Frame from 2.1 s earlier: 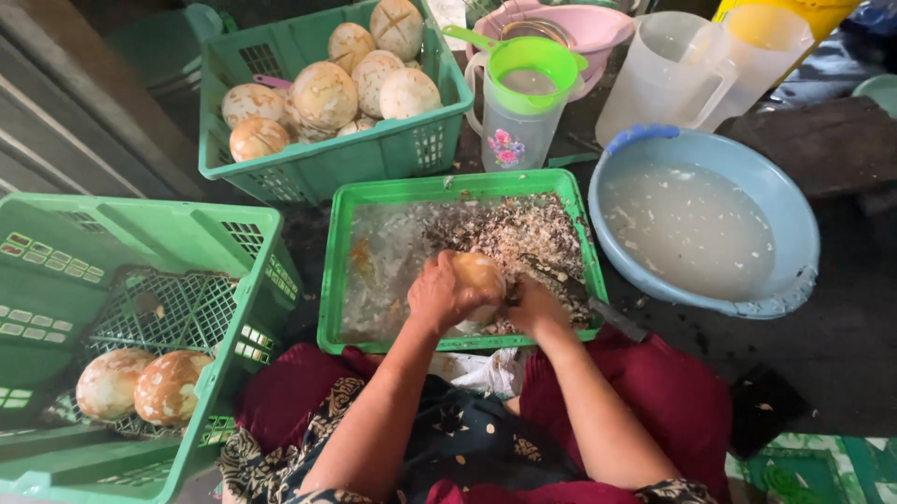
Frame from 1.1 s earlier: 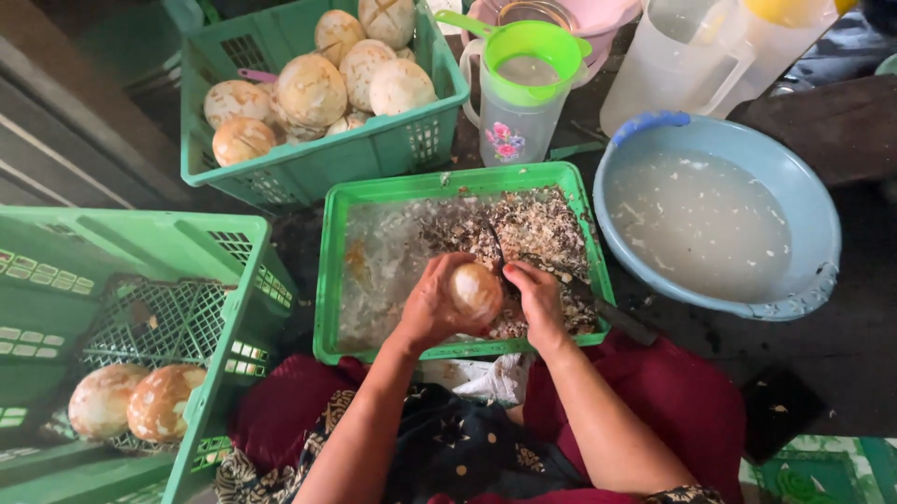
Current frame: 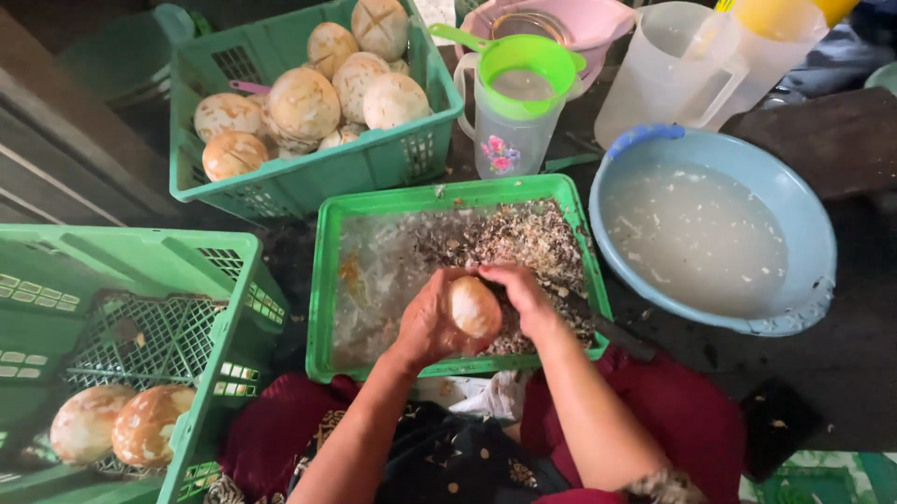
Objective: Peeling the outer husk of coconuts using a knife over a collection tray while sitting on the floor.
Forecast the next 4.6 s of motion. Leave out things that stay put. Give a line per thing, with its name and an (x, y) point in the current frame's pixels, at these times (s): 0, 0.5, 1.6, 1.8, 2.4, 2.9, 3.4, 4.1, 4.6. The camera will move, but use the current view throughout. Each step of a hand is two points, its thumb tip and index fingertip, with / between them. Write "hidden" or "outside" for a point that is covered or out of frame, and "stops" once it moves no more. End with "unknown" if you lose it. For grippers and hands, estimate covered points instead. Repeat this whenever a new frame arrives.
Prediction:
round tan coconut: (472, 308) (465, 295) (469, 303) (469, 302) (472, 301) (473, 303) (467, 296) (468, 299) (462, 290)
small black peeling knife: (471, 269) hidden (481, 255) (481, 254) (483, 252) (489, 251) (476, 266) (458, 282) (444, 295)
left hand: (492, 346)/(469, 271) (484, 333)/(460, 265) (494, 340)/(461, 271) (495, 339)/(464, 273) (498, 336)/(463, 269) (482, 334)/(470, 269) (486, 334)/(462, 264) (493, 338)/(463, 262) (478, 324)/(453, 257)
right hand: (475, 266)/(474, 267) (467, 299)/(467, 297) (474, 270)/(469, 272) (477, 267)/(472, 271) (481, 267)/(474, 275) (495, 273)/(478, 268) (474, 280)/(472, 283) (494, 269)/(482, 270) (453, 306)/(454, 306)

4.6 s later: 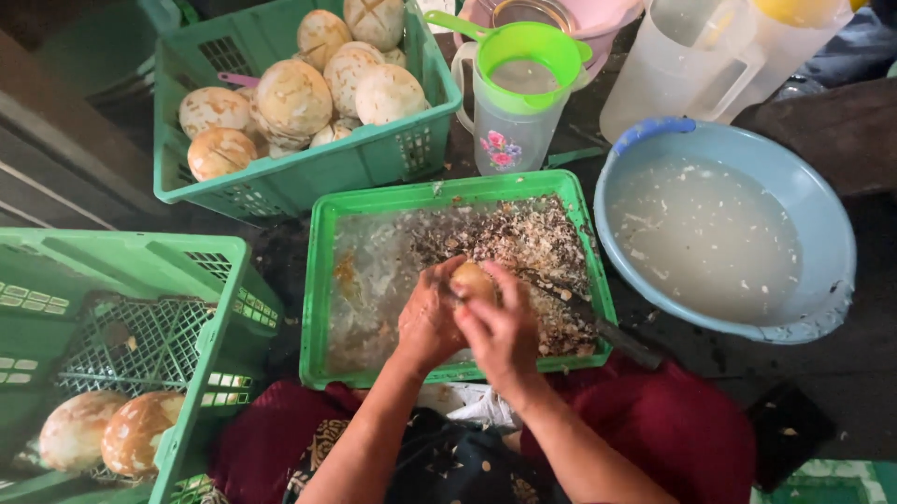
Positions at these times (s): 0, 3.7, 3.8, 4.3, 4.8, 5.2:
round tan coconut: (471, 288) (464, 309) (464, 309) (464, 309) (471, 302) (474, 295)
small black peeling knife: (453, 294) (494, 261) (493, 263) (519, 248) (501, 261) (498, 254)
right hand: (462, 305)/(462, 305) (489, 271)/(484, 267) (487, 275)/(482, 271) (518, 259)/(506, 254) (491, 270)/(485, 269) (489, 265)/(483, 255)

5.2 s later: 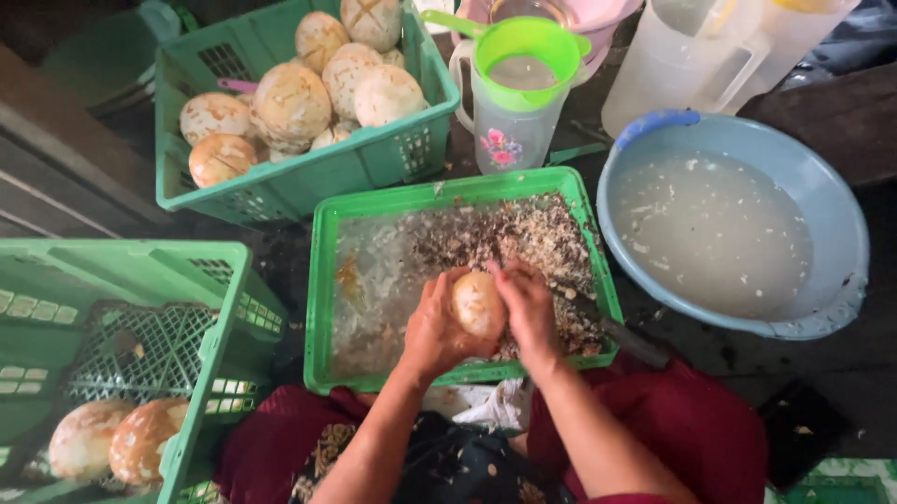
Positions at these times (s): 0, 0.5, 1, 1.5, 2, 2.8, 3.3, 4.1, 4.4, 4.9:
small black peeling knife: (499, 263) (451, 299) (481, 272) (453, 299) (471, 287) (499, 268) (461, 277) (498, 258) (511, 251) (501, 260)
left hand: (500, 348)/(467, 268) (491, 347)/(472, 266) (501, 347)/(468, 272) (502, 331)/(475, 263) (496, 349)/(476, 274) (510, 345)/(483, 272) (505, 341)/(487, 276) (510, 352)/(488, 278) (508, 347)/(489, 271) (499, 349)/(484, 280)
right hand: (491, 275)/(484, 264) (472, 294)/(468, 294) (483, 275)/(479, 270) (470, 303)/(473, 305) (479, 280)/(475, 272) (494, 287)/(486, 275) (480, 292)/(475, 277) (503, 274)/(488, 270) (502, 268)/(490, 262) (498, 275)/(491, 274)

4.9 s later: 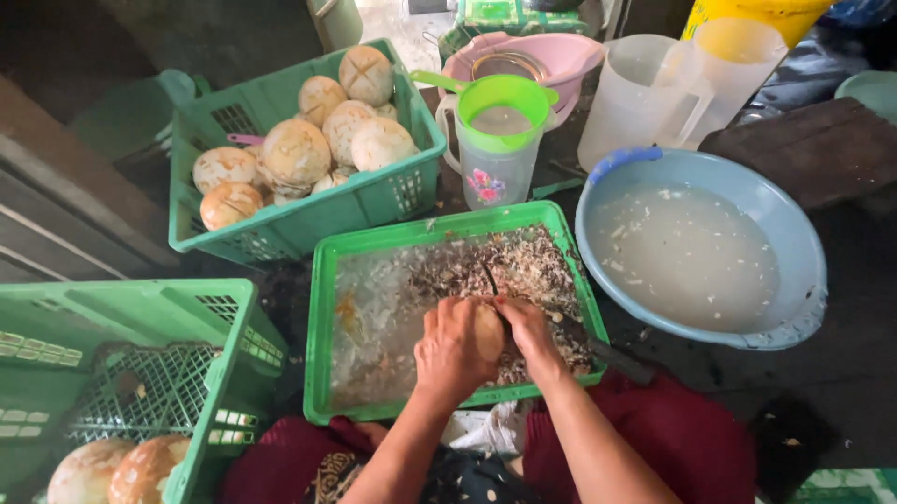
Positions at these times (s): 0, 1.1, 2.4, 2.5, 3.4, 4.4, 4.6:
round tan coconut: (481, 333) (477, 315) (479, 330) (476, 332) (478, 329) (483, 323) (483, 339)
small black peeling knife: (492, 284) (459, 301) (505, 276) (494, 286) (501, 287) (449, 321) (484, 287)
left hand: (491, 368)/(476, 303) (499, 341)/(472, 299) (500, 366)/(480, 299) (497, 358)/(479, 299) (491, 375)/(481, 302) (496, 354)/(477, 301) (496, 370)/(477, 308)
right hand: (489, 298)/(483, 298) (472, 313)/(472, 303) (494, 300)/(484, 294) (487, 311)/(481, 306) (505, 312)/(487, 305) (463, 330)/(467, 305) (482, 306)/(482, 301)

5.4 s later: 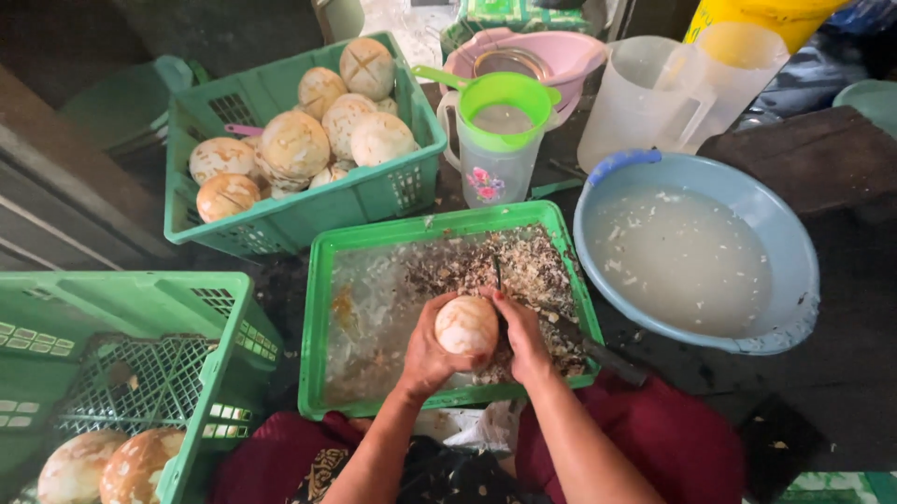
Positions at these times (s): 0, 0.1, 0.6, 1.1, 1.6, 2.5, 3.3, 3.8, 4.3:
small black peeling knife: (498, 277) (495, 277) (492, 279) (488, 280) (497, 280) (488, 282) (463, 295) (487, 279) (496, 277)
left hand: (489, 357)/(455, 288) (482, 353)/(448, 292) (485, 368)/(470, 293) (478, 359)/(481, 297) (489, 363)/(468, 295) (485, 359)/(481, 300) (486, 360)/(468, 291) (482, 336)/(444, 284) (494, 362)/(470, 278)
right hand: (488, 289)/(475, 288) (490, 290)/(476, 287) (472, 298)/(478, 283) (482, 291)/(472, 295) (479, 301)/(467, 298) (488, 303)/(478, 298) (467, 310)/(468, 300) (482, 286)/(477, 293) (498, 293)/(483, 290)

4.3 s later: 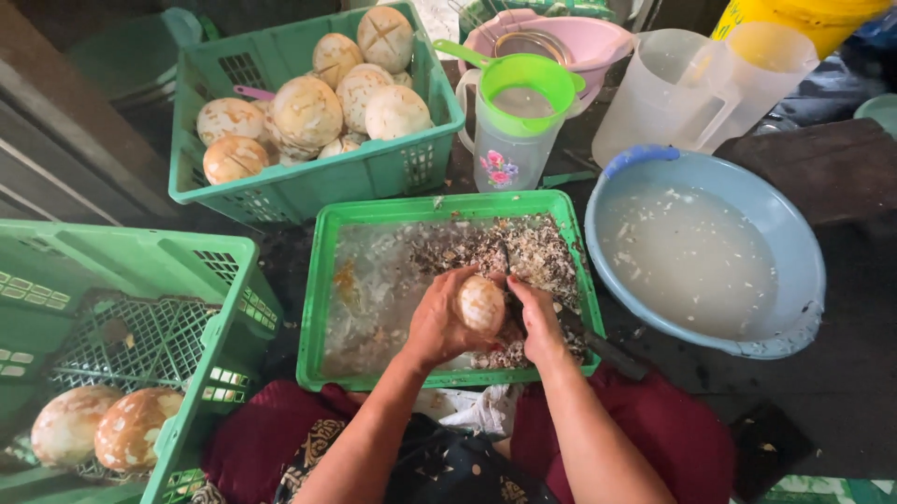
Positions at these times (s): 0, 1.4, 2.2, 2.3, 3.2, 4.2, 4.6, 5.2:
round tan coconut: (478, 305) (482, 308) (484, 321) (475, 319) stops
small black peeling knife: (506, 265) hidden (504, 267) (501, 273) (493, 272) (475, 269) (506, 271) (454, 299)
left hand: (498, 350)/(479, 264) (496, 351)/(480, 273) (484, 359)/(488, 287) (467, 360)/(481, 282) (483, 361)/(470, 283) (489, 357)/(468, 287) (488, 360)/(462, 278) (490, 346)/(472, 282)
right hand: (507, 281)/(492, 277) (513, 271)/(504, 275) (498, 280)/(493, 281) (502, 284)/(494, 290) (490, 295)/(487, 294) (475, 291)/(481, 286) (499, 292)/(494, 288) (461, 314)/(459, 304)

